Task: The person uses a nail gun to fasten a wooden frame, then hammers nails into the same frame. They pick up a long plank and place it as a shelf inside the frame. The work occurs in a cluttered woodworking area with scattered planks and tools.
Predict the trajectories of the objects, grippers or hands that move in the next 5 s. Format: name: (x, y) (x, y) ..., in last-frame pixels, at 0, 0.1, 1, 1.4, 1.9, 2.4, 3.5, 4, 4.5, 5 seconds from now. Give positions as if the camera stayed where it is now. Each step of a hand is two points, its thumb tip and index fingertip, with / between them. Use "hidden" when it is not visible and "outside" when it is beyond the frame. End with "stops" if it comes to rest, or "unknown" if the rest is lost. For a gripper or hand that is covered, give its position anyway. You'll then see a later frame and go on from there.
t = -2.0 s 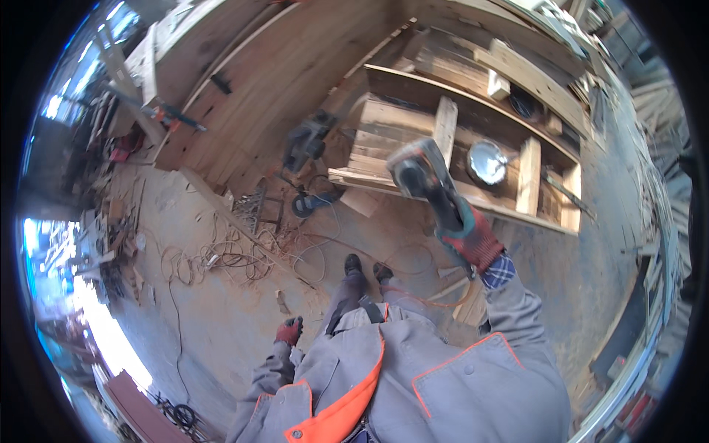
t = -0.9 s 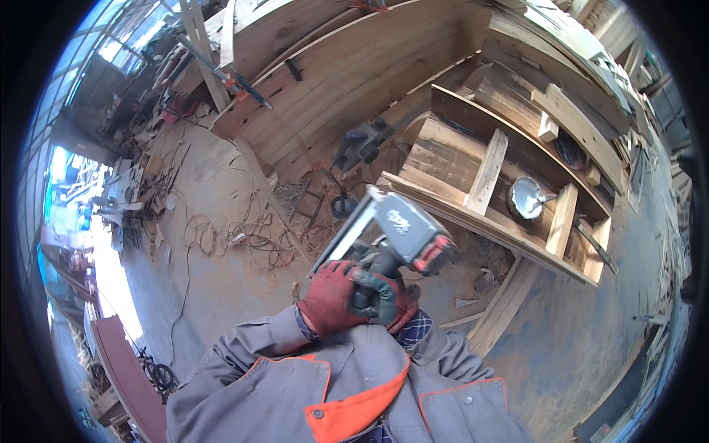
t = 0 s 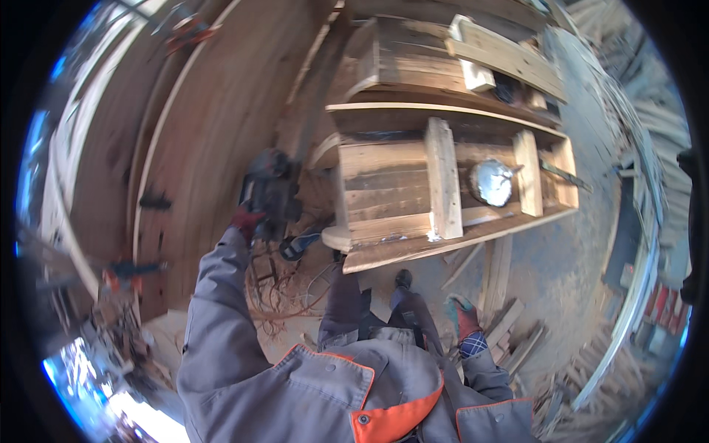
cordless nail gun: (266, 188) (266, 183) (256, 181) (298, 168) stops
boat-shaped wooden frame with crossbars: (454, 183) (454, 183) (446, 183) (447, 179) (447, 181) (476, 220) (483, 237) (494, 245) (497, 240) (502, 231)
left hand: (265, 216)/(259, 203) (262, 213)/(258, 200) (251, 198)/(248, 190) (326, 125)/(316, 93) (347, 112)/(342, 101) (377, 212)/(366, 199) (447, 199)/(448, 194) (496, 186)/(484, 184) (489, 193)/(477, 186) (494, 195)/(486, 193)
right hand: (449, 300)/(446, 295) (441, 305)/(436, 301) (380, 244)/(369, 249) (374, 239)/(370, 243) (377, 253)/(376, 248) (437, 309)/(437, 304) (472, 337)/(478, 339) (478, 345)/(482, 348) stops

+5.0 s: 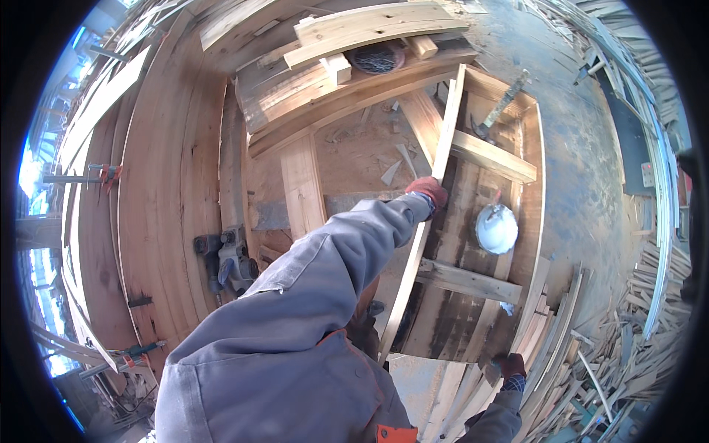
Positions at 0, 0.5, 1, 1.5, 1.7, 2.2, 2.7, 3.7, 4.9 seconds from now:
boat-shaped wooden frame with crossbars: (474, 227) (475, 220) (475, 217) (473, 216) (470, 228) (432, 241) (402, 262) (402, 282) (412, 274)
left hand: (440, 194)/(432, 195) (458, 172)/(435, 184) (437, 168)/(435, 168) (432, 167)/(422, 166) (406, 194)/(393, 196) (359, 255)/(356, 257) (336, 312)/(336, 307) (364, 360)/(349, 346) (413, 334)/(403, 325)
right hand: (496, 359)/(502, 362) (490, 367)/(497, 369) (488, 365)/(492, 370) (499, 376)/(500, 380) (524, 376)/(526, 377) (573, 309)/(576, 305) (580, 227)/(580, 221) (549, 158)/(550, 132) (536, 282)/(526, 280)

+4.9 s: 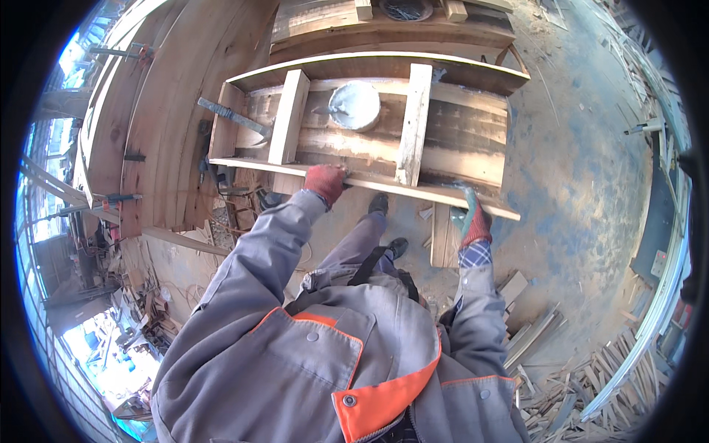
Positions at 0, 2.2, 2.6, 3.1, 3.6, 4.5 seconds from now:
boat-shaped wooden frame with crossbars: (360, 127) (491, 174) (509, 179) (582, 163) (621, 138) (644, 63)
left hand: (345, 184)/(341, 175) (492, 152)/(470, 149) (494, 160)/(474, 156) (491, 171)/(479, 165) (489, 173)/(478, 170) (492, 174)/(486, 174)
right hand: (470, 191)/(466, 198) (447, 370)/(438, 374) (486, 337)/(480, 335) (537, 303)/(531, 308) (572, 230)/(568, 233) (571, 175)/(570, 181)

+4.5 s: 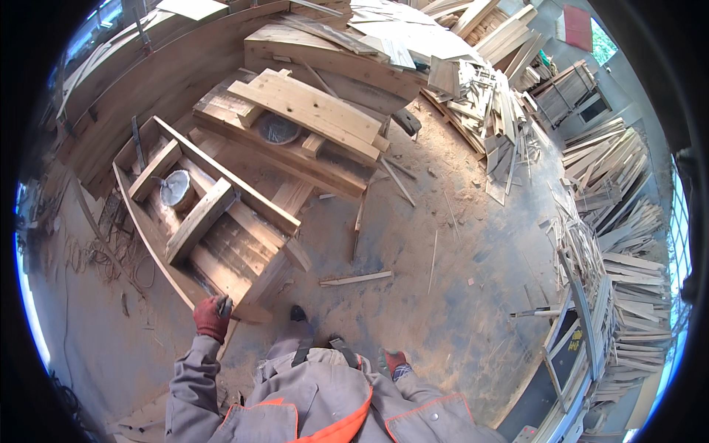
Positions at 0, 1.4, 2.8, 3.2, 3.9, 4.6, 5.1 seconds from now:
pair of knotty wooden boards: (312, 111) (311, 107) (264, 200) (250, 257) (245, 212) (231, 227) (240, 226)
left hand: (230, 302)/(226, 299) (289, 363)/(281, 366) (214, 250)/(223, 229) (235, 287)/(226, 282) (245, 259)/(243, 253) (232, 272)/(231, 257) (226, 281)/(232, 270)
right hand: (381, 348)/(378, 353) (351, 158)/(354, 135) (379, 176)/(364, 167) (334, 188)/(331, 192) (353, 203)/(360, 219) (316, 201)/(325, 205) (308, 203)/(313, 199)

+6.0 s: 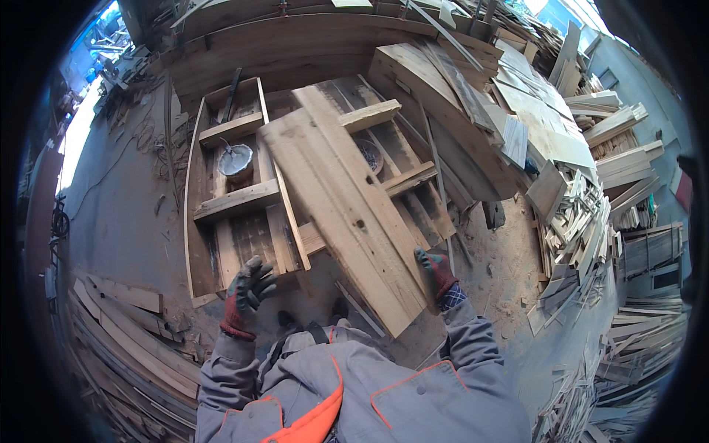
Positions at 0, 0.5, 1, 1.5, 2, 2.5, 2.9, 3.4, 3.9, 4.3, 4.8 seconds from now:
pair of knotty wooden boards: (349, 210) (388, 170) (347, 211) (347, 211) hidden hidden hidden hidden hidden hidden hidden
left hand: (240, 274)/(255, 261) (249, 396)/(254, 402) (297, 397)/(297, 400) (292, 424)/(293, 423) outside outside outside outside outside unknown
right hand: (420, 254)/(415, 258) (414, 192)/(419, 191) (344, 238)/(347, 230) (306, 348)/(306, 343) (272, 386)/(274, 383) outside outside outside outside outside outside

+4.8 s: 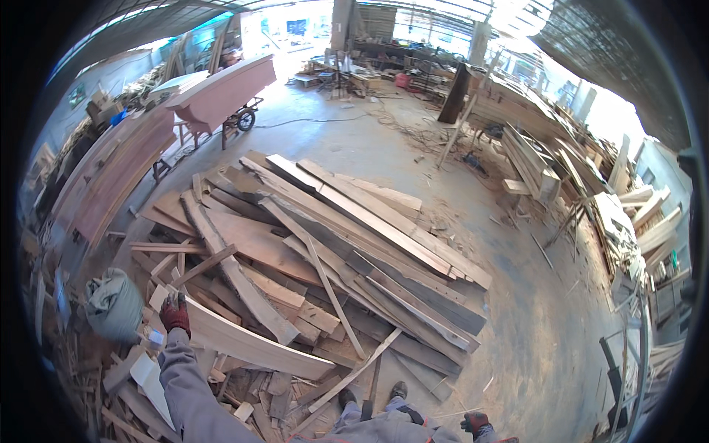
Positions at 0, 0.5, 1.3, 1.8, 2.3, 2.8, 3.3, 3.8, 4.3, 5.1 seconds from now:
long pale plank with a dark-stained end: (244, 341) (334, 340) (403, 391) (532, 367) (521, 395) (531, 377) (560, 326) (562, 281) (562, 257) (557, 213)
left hand: (183, 297)/(172, 293) (325, 368)/(316, 347) (366, 390)/(366, 380) (513, 369)/(520, 347) (455, 364)/(453, 373) (566, 354)/(559, 359) (586, 302)/(584, 306) (582, 249)/(580, 249) (566, 214)/(561, 216) (573, 168)/(565, 170)
right hand: (465, 415)/(463, 418) (361, 367)/(367, 330) (431, 406)/(439, 375) (477, 404)/(481, 395) (569, 399)/(562, 394) (587, 401)/(580, 397) (624, 358)/(616, 355) (626, 300)/(621, 298) (618, 245)/(612, 250) (610, 218)/(606, 219)

